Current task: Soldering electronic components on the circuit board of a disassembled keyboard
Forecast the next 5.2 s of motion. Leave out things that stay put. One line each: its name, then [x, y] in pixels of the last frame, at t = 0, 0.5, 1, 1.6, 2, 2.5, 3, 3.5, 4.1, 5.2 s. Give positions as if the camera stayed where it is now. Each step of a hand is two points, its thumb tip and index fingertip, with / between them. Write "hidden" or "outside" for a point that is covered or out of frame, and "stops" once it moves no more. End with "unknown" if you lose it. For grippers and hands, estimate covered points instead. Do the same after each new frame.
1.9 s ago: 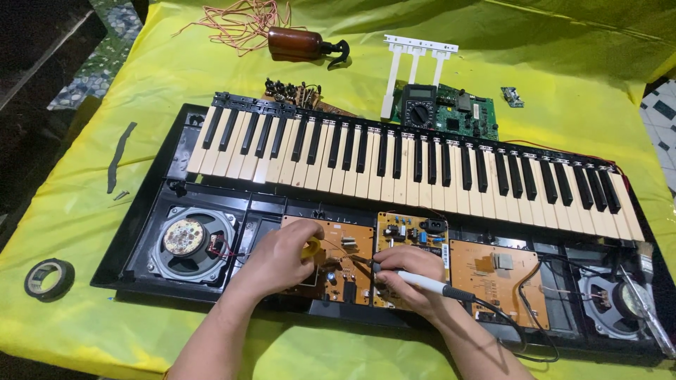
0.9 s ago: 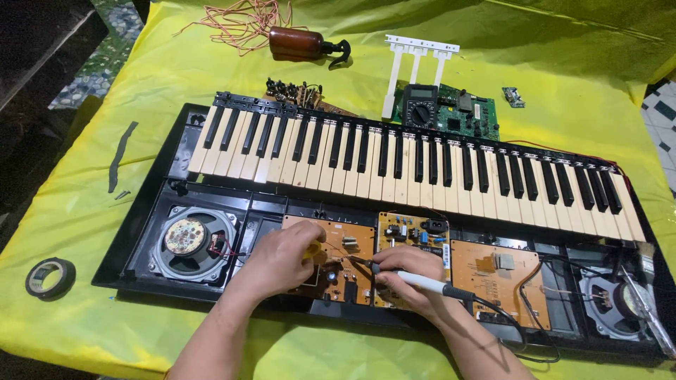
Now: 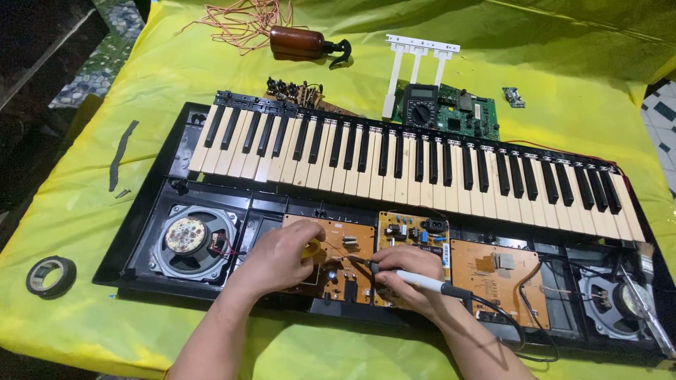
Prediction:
white and grey soldering iron: [414, 279] [425, 264] [432, 254] [430, 280] [437, 288] [446, 289] [449, 286] [464, 278] [457, 269] [456, 269]
yellow solder wire spool: [311, 249] [309, 244] [305, 232] [341, 272] [346, 277] [348, 271] [348, 274] [332, 258] [324, 253] [319, 255]
left hand: [314, 257]/[317, 248] [321, 250]/[319, 234] [321, 253]/[311, 215] [361, 296]/[353, 257] [364, 300]/[357, 265] [363, 293]/[361, 253] [365, 296]/[358, 257] [356, 273]/[339, 244] [346, 268]/[332, 236] [339, 270]/[326, 241]
right hand: [378, 273]/[376, 270] [409, 258]/[384, 252] [387, 258]/[398, 248] [386, 275]/[385, 263] [389, 282]/[391, 268] [401, 274]/[404, 273] [404, 271]/[406, 273] [427, 266]/[421, 267] [423, 258]/[417, 259] [419, 254]/[416, 258]

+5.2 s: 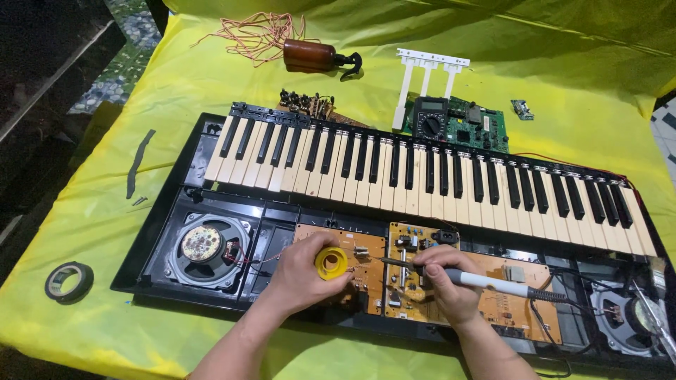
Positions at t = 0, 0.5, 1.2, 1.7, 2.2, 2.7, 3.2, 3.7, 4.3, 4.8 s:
white and grey soldering iron: [467, 279] [468, 276] [472, 268] [473, 264] [460, 265] [458, 273] [439, 281] [443, 273] [428, 277] [427, 276]
left hand: [350, 278]/[337, 249] [349, 273]/[331, 246] [351, 283]/[342, 250] [356, 286]/[346, 256] [356, 282]/[347, 253] [353, 281]/[343, 248] [353, 278]/[344, 248] [340, 279]/[334, 250] [339, 263]/[331, 249] [339, 267]/[335, 246]
right hand: [430, 263]/[426, 267] [435, 262]/[430, 265] [430, 274]/[432, 255] [438, 270]/[435, 253] [422, 274]/[419, 257] [422, 281]/[418, 258] [400, 289]/[398, 274] [407, 278]/[406, 264] [393, 285]/[392, 268] [392, 282]/[392, 267]

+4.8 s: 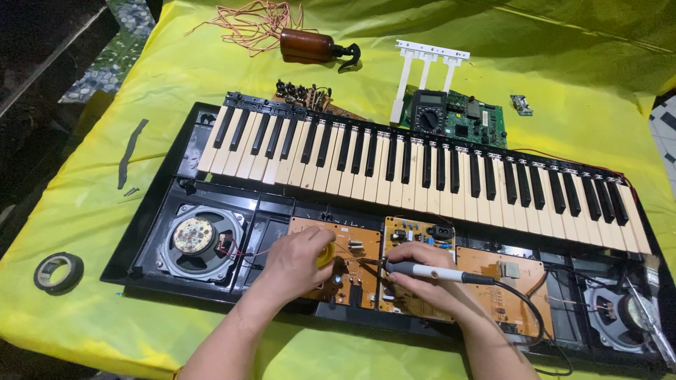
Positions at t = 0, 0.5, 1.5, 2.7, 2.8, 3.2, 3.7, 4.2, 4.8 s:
white and grey soldering iron: [423, 271] [440, 262] [424, 270] stops
yellow solder wire spool: [325, 253] [316, 238] hidden hidden hidden hidden hidden hidden hidden
left hand: [334, 261]/[331, 240] [334, 253]/[328, 223] [335, 249]/[337, 237] [337, 254]/[339, 244] stops
right hand: [387, 276]/[388, 261] [403, 262]/[401, 254] [388, 274]/[390, 268] [389, 279]/[389, 274] stops

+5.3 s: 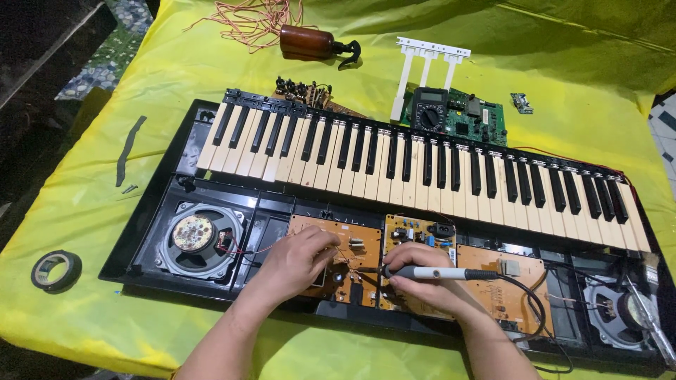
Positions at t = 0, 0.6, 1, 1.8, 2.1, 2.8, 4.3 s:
white and grey soldering iron: [425, 273] [423, 273] [420, 275] [424, 275] [420, 274] [426, 288] [404, 319]
left hand: [335, 253]/[336, 243] [331, 258]/[333, 247] [336, 264]/[336, 250] [328, 265]/[329, 250] [328, 262]/[331, 248] [329, 271]/[336, 260] [335, 265]/[340, 257]
right hand: [388, 280]/[389, 272] [387, 283]/[386, 273] [386, 283]/[386, 275] [386, 284]/[387, 276] [385, 283]/[385, 274] [386, 293]/[389, 286] [366, 297]/[371, 295]

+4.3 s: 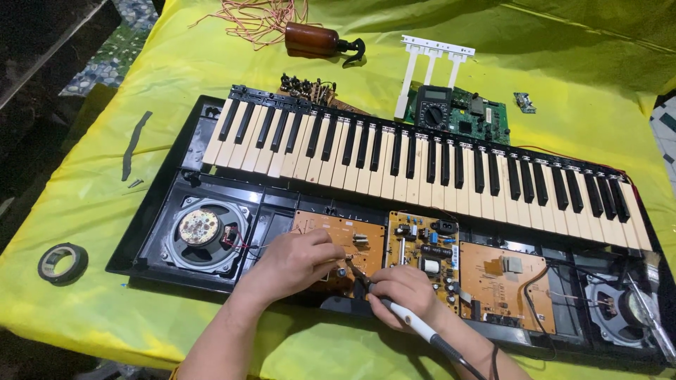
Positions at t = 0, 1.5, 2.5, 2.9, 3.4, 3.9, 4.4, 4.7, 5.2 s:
left hand: [338, 262]/[343, 254] [338, 271]/[345, 269] [337, 259]/[342, 251] [337, 258]/[342, 250] [335, 260]/[343, 256] [334, 260]/[344, 257] [333, 257]/[343, 255] [333, 256]/[342, 252] [335, 255]/[342, 249]

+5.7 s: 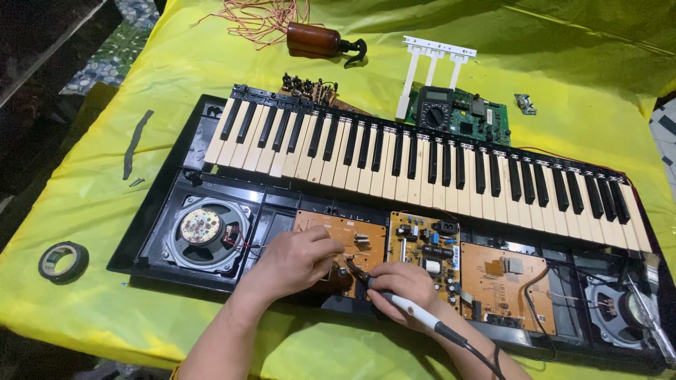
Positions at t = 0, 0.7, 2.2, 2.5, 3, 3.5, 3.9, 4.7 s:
white and grey soldering iron: [405, 304] [447, 262] [413, 288] [411, 288] [409, 287] [409, 289] [403, 304] [400, 318]
right hand: [368, 291]/[373, 287] [412, 257]/[416, 255] [374, 285]/[377, 280] [373, 287]/[374, 279] [373, 285]/[374, 278] [372, 285]/[373, 276] [364, 294]/[369, 285] [362, 298]/[365, 292]

